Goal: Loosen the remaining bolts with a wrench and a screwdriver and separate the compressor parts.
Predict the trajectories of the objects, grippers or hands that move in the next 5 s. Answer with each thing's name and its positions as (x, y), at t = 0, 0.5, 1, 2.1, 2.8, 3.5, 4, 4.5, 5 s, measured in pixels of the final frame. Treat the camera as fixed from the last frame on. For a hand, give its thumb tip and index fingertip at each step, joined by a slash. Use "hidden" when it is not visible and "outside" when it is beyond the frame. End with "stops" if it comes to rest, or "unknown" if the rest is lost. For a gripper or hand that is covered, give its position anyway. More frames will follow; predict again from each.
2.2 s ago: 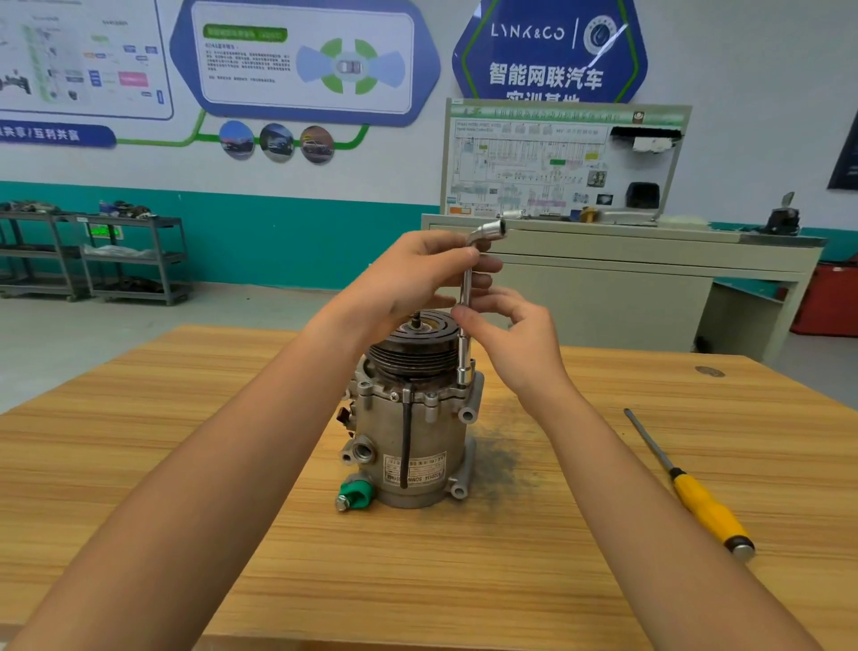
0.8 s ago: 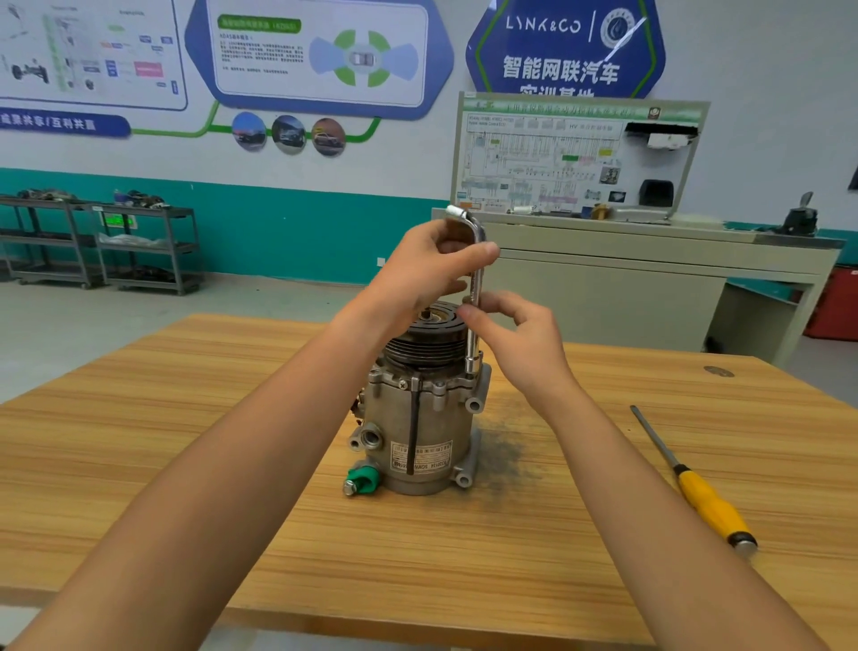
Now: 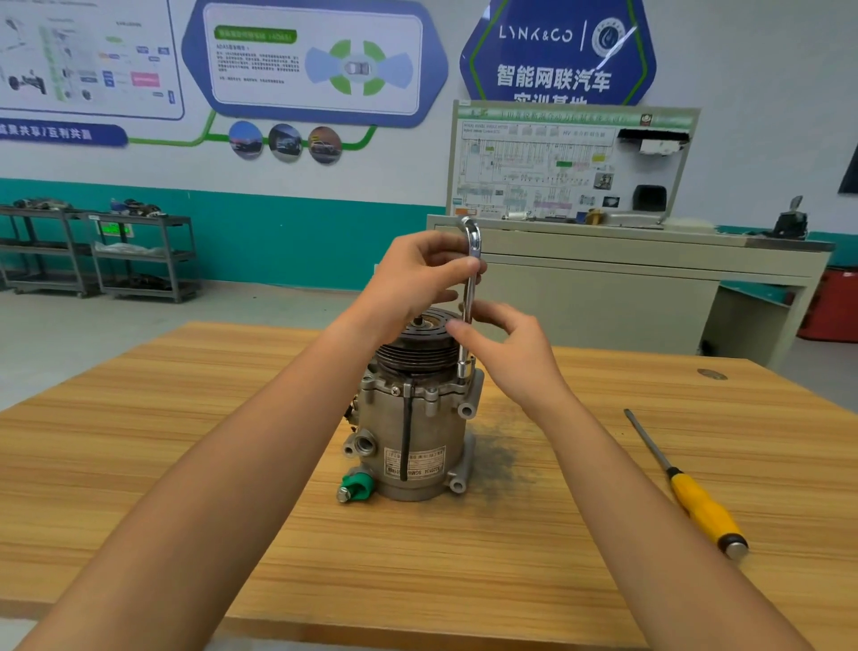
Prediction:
L-shaped chrome socket wrench: (469, 293) (469, 295) (468, 297) (459, 293) (473, 294) (531, 290) (527, 316) (523, 340) (646, 399)
small steel bolt: hidden hidden hidden hidden hidden hidden (250, 358) (219, 471) hidden
left hand: (477, 262)/(480, 247) (490, 265)/(486, 254) (481, 268)/(485, 253) (480, 261)/(485, 257) (486, 273)/(498, 265) (465, 367)/(474, 358) (258, 362)/(263, 353) (226, 479)/(236, 464) (254, 459)/(249, 434)
right hand: (448, 314)/(450, 303) (451, 314)/(460, 310) (446, 317)/(450, 310) (443, 323)/(454, 320) (454, 309)/(443, 298) (503, 306)/(506, 300) (505, 328)/(503, 322) (503, 349)/(502, 340) (648, 377)/(635, 387)

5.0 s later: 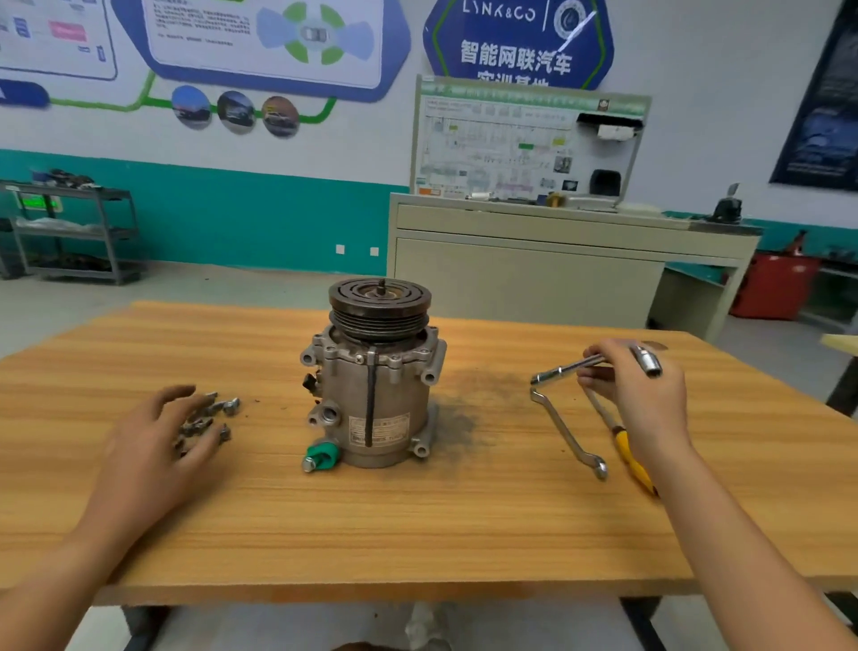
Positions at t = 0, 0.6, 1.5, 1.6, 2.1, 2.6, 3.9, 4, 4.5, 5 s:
L-shaped chrome socket wrench: (595, 361) (528, 422) (532, 430) stops
yellow-handled screwdriver: (625, 443) (625, 443) (625, 443) (625, 443) (625, 443) (627, 436) (535, 474) (524, 495) (506, 532) hidden
grey metal compressor housing: (374, 407) (374, 407) (378, 406) (378, 408) (408, 415) (420, 414) (413, 411) (412, 411) (415, 412) hidden
compressor pulley and front cover assembly: (379, 313) (379, 313) (383, 310) (384, 310) (417, 317) (427, 320) (413, 315) (413, 315) (413, 317) hidden
left hand: (215, 434)/(209, 410) (299, 406)/(298, 376) (356, 376)/(338, 360) (353, 378)/(341, 359) (407, 388)/(369, 354) (391, 387)/(374, 365) (362, 390)/(364, 378) (368, 389)/(365, 376) (368, 393)/(363, 376) unknown
right hand: (598, 341)/(586, 350) (536, 451)/(512, 437) (404, 381)/(434, 319) (405, 385)/(438, 320) (449, 382)/(476, 309) (619, 441)/(638, 461) (634, 499)/(587, 461) (555, 487)/(549, 494) (515, 560)/(515, 551) unknown

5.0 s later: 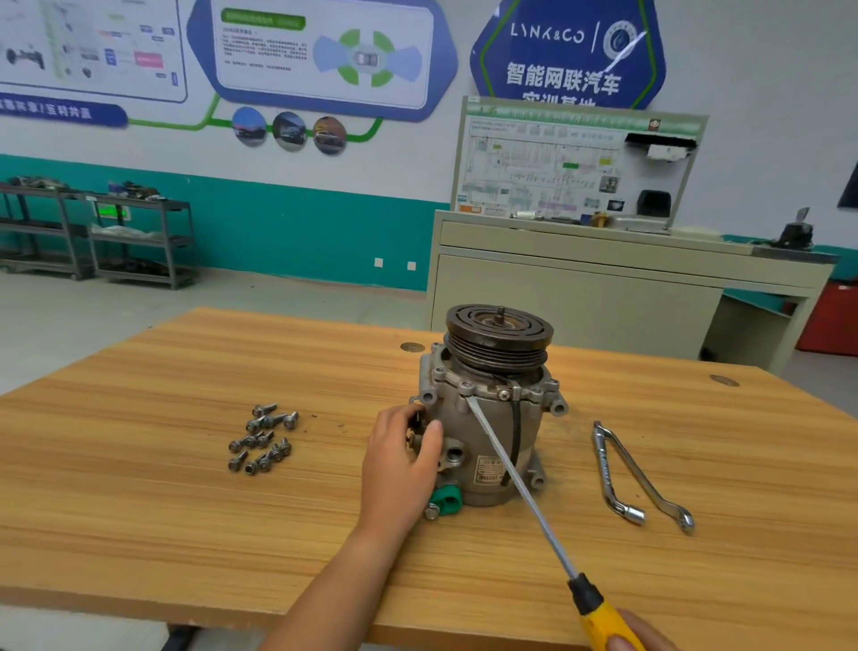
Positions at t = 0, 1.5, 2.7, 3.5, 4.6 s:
yellow-handled screwdriver: hidden hidden (673, 605) (628, 576) (610, 530)

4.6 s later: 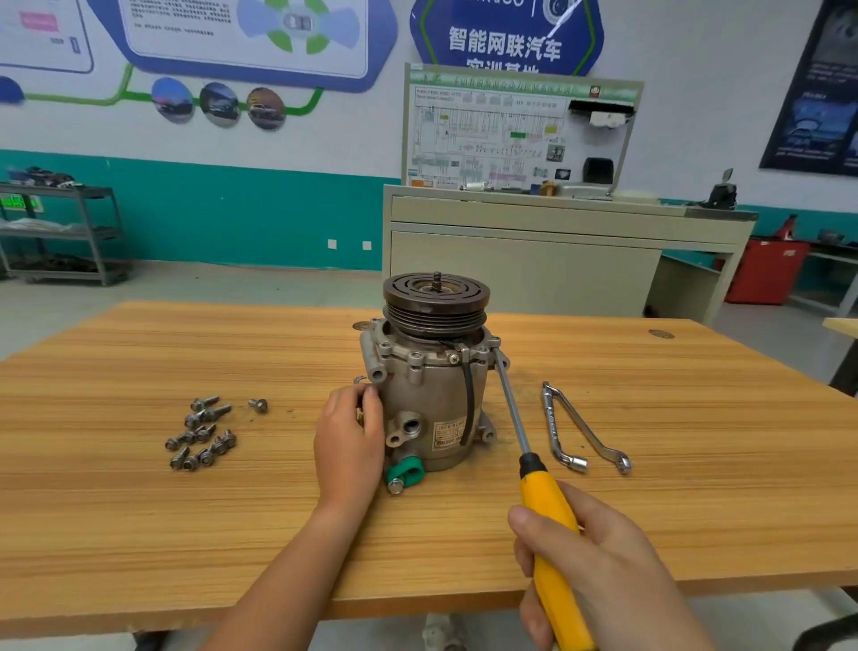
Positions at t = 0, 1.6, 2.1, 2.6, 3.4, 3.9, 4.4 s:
yellow-handled screwdriver: (536, 477) hidden hidden hidden (506, 351) (515, 322) (566, 425)
grey metal compressor housing: (430, 409) hidden hidden hidden (438, 429) (444, 405) (444, 408)
compressor pulley and front cover assembly: (434, 309) hidden hidden hidden (449, 324) (443, 309) (444, 309)

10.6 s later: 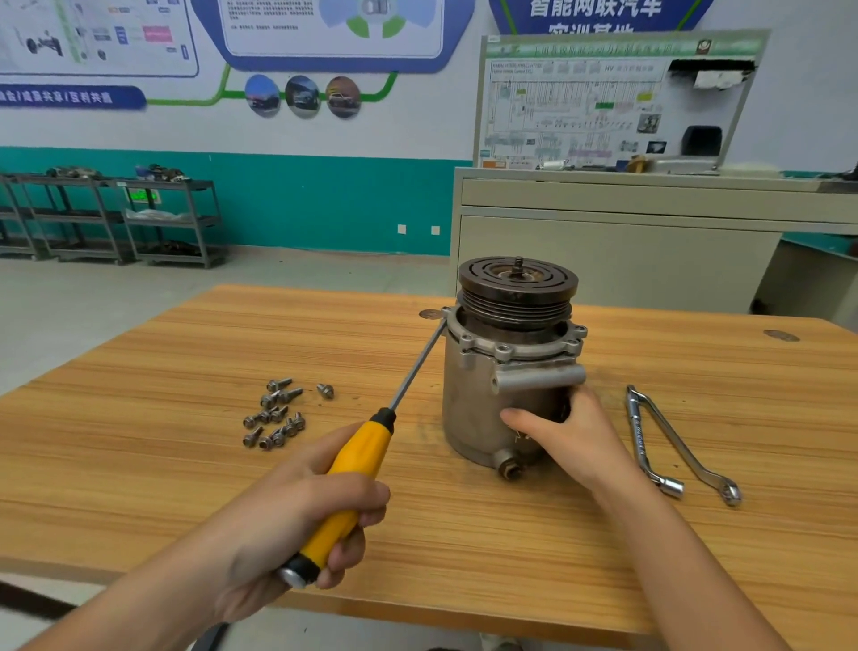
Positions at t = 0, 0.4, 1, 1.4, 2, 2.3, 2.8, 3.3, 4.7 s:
yellow-handled screwdriver: hidden hidden (695, 490) (793, 444) (818, 446) stops
grey metal compressor housing: (511, 405) (508, 406) (515, 407) (515, 407) (514, 407) (510, 405) (540, 419) stops
compressor pulley and front cover assembly: (516, 298) (514, 297) (520, 299) (520, 299) (521, 297) (521, 296) (560, 304) (562, 299) (563, 251)
right hand: (498, 408)/(534, 366) (500, 400)/(534, 362) (582, 539)/(577, 534) (773, 463)/(788, 474) (570, 381)/(550, 386) (576, 386)/(554, 394) (619, 370)/(592, 385) (553, 351)/(555, 280) (565, 243)/(560, 241)

